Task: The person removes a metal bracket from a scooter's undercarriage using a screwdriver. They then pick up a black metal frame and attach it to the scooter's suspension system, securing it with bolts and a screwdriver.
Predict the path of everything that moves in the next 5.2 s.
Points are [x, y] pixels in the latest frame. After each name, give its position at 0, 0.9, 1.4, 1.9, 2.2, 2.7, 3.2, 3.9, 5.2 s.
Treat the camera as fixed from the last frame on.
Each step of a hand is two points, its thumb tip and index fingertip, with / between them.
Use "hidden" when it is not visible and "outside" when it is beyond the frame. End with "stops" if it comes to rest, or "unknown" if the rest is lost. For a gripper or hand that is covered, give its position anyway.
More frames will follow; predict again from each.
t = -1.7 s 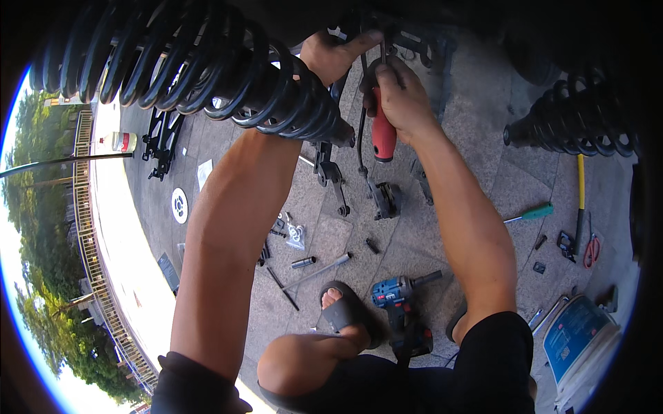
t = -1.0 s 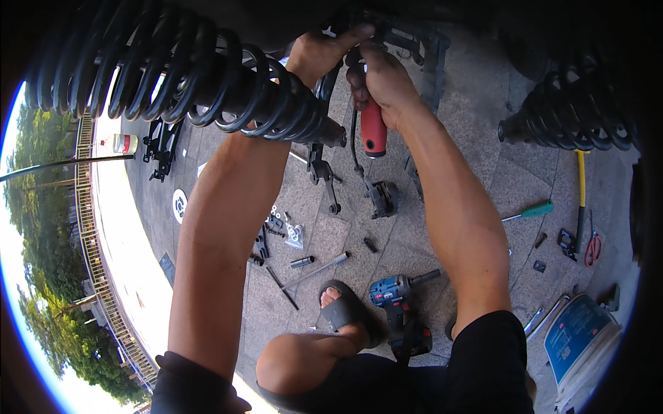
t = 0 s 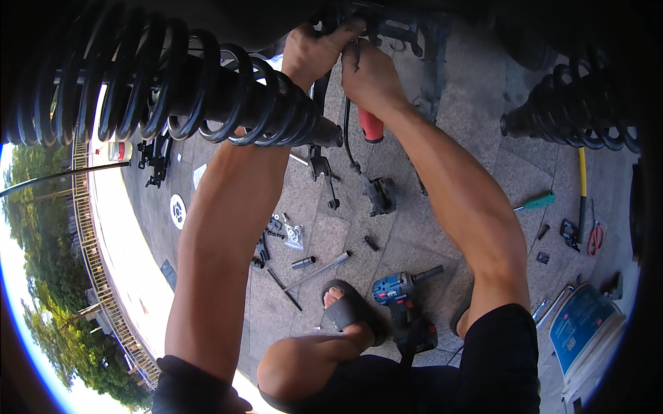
red-handled screwdriver: [369, 114] [476, 199] [465, 200] [449, 202] stops
brake caliper on black hose: [379, 196] [379, 196] [379, 196] [379, 196] [379, 196] [384, 196] [399, 183] [399, 182] [393, 180]
left hand: [355, 24]/[335, 26] [335, 21]/[324, 22] [338, 24]/[326, 17] [346, 27]/[326, 18] [347, 31]/[325, 21] [339, 31]/[325, 16] [337, 21]/[328, 17] [341, 23]/[324, 11] [337, 29]/[333, 13]
right hand: [344, 44]/[347, 54] [471, 172]/[476, 167] [335, 11]/outside [344, 6]/outside [346, 18]/[364, 15] [345, 14]/[360, 6] [353, 10]/outside [345, 5]/outside [352, 6]/outside

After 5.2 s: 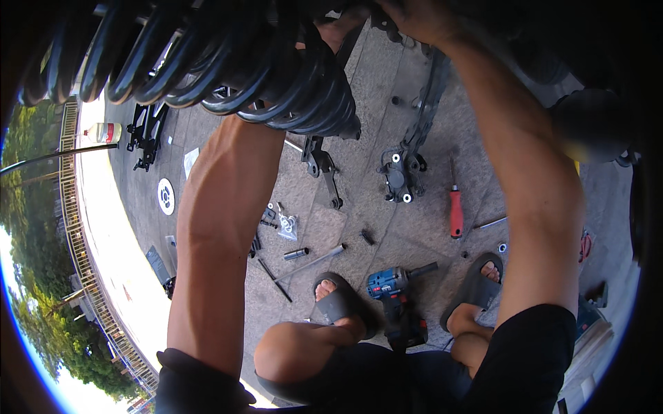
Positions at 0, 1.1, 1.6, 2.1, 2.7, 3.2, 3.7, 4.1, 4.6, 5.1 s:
worn dark U-shaped swingarm bracket: [379, 93] [381, 91] [387, 93] [393, 97] [386, 129] [354, 154] [292, 132] [241, 172] [212, 297] [211, 326]
small black bushing: hidden hidden [456, 96] [447, 120] hidden hidden [431, 151] [414, 223] [334, 259] [348, 253]
left hand: [358, 19]/[355, 3] [360, 15]/[345, 2] [367, 74]/[326, 51] [367, 73]/[336, 59] [351, 131]/[341, 110] [307, 157]/[304, 160] [272, 143]/[274, 149] [234, 198]/[223, 203] [207, 328]/[198, 323] [217, 333]/[212, 334]
right hand: outside outside [431, 91]/[442, 88] [432, 114]/[439, 112] [435, 152]/[447, 150] [417, 125]/[419, 126] [423, 137]/[428, 143] [400, 230]/[406, 217] [332, 269]/[329, 259] [349, 259]/[343, 251]

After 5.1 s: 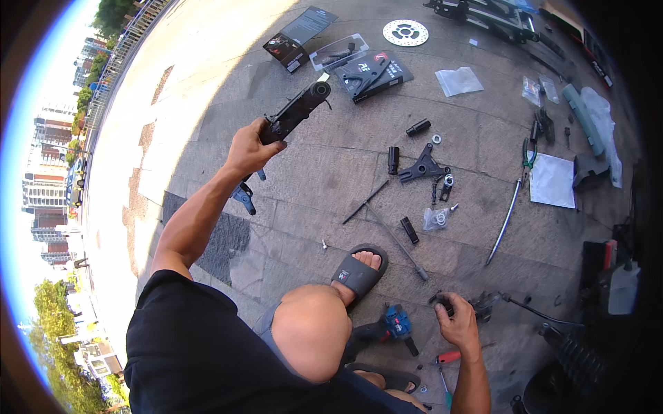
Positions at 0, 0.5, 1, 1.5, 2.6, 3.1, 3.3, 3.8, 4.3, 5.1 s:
worn dark U-shaped swingarm bracket: [280, 129] [297, 140] [308, 138] [320, 157] stops
black machined swingarm frame with silver tube: hidden hidden hidden hidden [489, 8] [484, 3] [488, 2] [511, 60] [476, 186] [466, 358]
left hand: [280, 147]/[270, 136] [303, 169]/[295, 157] [308, 181]/[306, 161] [432, 154]/[435, 136] [435, 74]/[433, 65] [434, 88]/[432, 74] [435, 86]/[431, 73] [438, 68]/[435, 59] [454, 83]/[457, 104] [440, 300]/[473, 268]
right hand: [438, 307]/[442, 297] [434, 311]/[439, 301] [424, 257]/[426, 223] [502, 201]/[511, 160] [502, 69]/[498, 72] [481, 19]/[476, 28] [489, 21]/[487, 25] [527, 120]/[527, 123] [467, 255]/[465, 263] [391, 371]/[393, 360]

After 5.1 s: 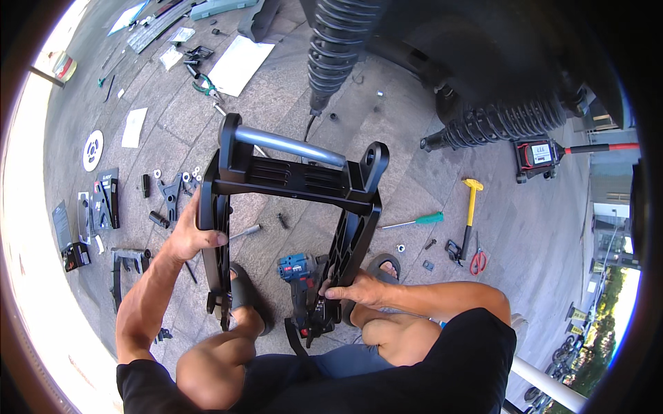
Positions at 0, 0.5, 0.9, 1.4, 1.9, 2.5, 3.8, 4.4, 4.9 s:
black machined swingarm frame with silver tube: [290, 223] [313, 219] [247, 205] [239, 182] [250, 194] [284, 219] [262, 209] [266, 208] [278, 228]
yellow hammer with black grip: [470, 214] [470, 214] [470, 214] [470, 214] [470, 214] [470, 214] [387, 70] [391, 79] [444, 174]
left hand: [219, 238]/[223, 191] [254, 229]/[240, 181] [241, 230]/[225, 189] [244, 244]/[219, 196] [230, 228]/[215, 190] [232, 215]/[225, 184] [252, 215]/[231, 181] [242, 217]/[221, 187] [220, 223]/[206, 197]
right hand: [326, 294]/[322, 286] [377, 216]/[373, 220] [376, 96]/[388, 92] [387, 68]/[395, 61] [359, 111]/[363, 109] [411, 242]/[415, 230] [378, 78]/[377, 74] [387, 92]/[388, 85] [459, 212]/[462, 195]

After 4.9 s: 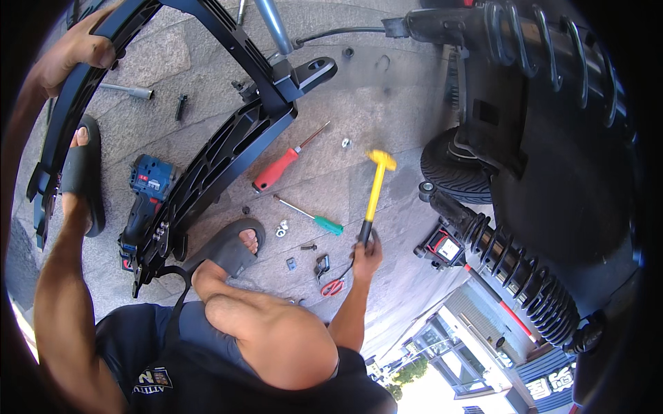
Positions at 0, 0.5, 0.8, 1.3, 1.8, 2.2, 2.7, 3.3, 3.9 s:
black machined swingarm frame with silver tube: [166, 119] [163, 116] [176, 114] [177, 123] [218, 149] [259, 164] [314, 143] [336, 131] [358, 108]
yellow hammer with black grip: [374, 197] [353, 244] [362, 246] stops
small silver nut: [346, 143] [346, 143] [317, 183] [338, 219] [338, 219] [338, 219] hidden hidden hidden
left hand: [108, 59]/[130, 12] [128, 50]/[157, 7] [136, 50]/[168, 6] [147, 60]/[181, 10] [188, 97]/[213, 22] [243, 128]/[250, 60] [347, 79]/[319, 40] [361, 51]/[336, 10] [385, 34]/[375, 17]
right hand: [359, 241]/[373, 229] [333, 246]/[349, 243] [315, 187]/[324, 180] [206, 198]/[195, 194] [241, 225]/[232, 224] [278, 233]/[264, 237] [346, 197]/[332, 201] [362, 191]/[345, 197] [377, 178]/[362, 180]

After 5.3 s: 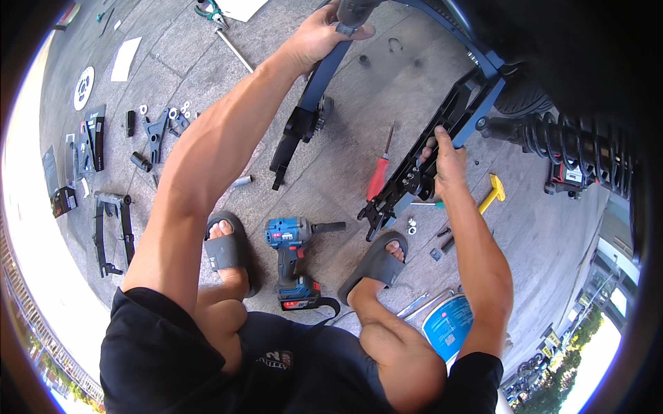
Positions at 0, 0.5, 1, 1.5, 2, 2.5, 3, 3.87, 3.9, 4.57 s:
black machined swingarm frame with silver tube: [385, 98] [391, 112] [396, 105] [394, 103] [393, 103] [390, 102] [394, 102] [393, 89] [393, 89] [396, 75]
brake caliper on black hose: [323, 111] [313, 104] [307, 99] [256, 86] [259, 71] stops
left hand: [372, 32]/[360, 19] [336, 23]/[351, 35] [316, 121]/[328, 108] [276, 108]/[286, 81] [341, 88]/[330, 50] [342, 83]/[336, 51] [342, 87]/[327, 49] [332, 84]/[326, 49] [332, 83]/[326, 49] [337, 66]/[329, 47]
right hand: [436, 126]/[433, 136] [443, 144]/[441, 148] [448, 151]/[446, 157] [440, 144]/[442, 146] [442, 139]/[439, 144] [444, 139]/[442, 144] [443, 140]/[441, 144] [428, 132]/[427, 136] [428, 131]/[427, 136] [434, 115]/[433, 118]

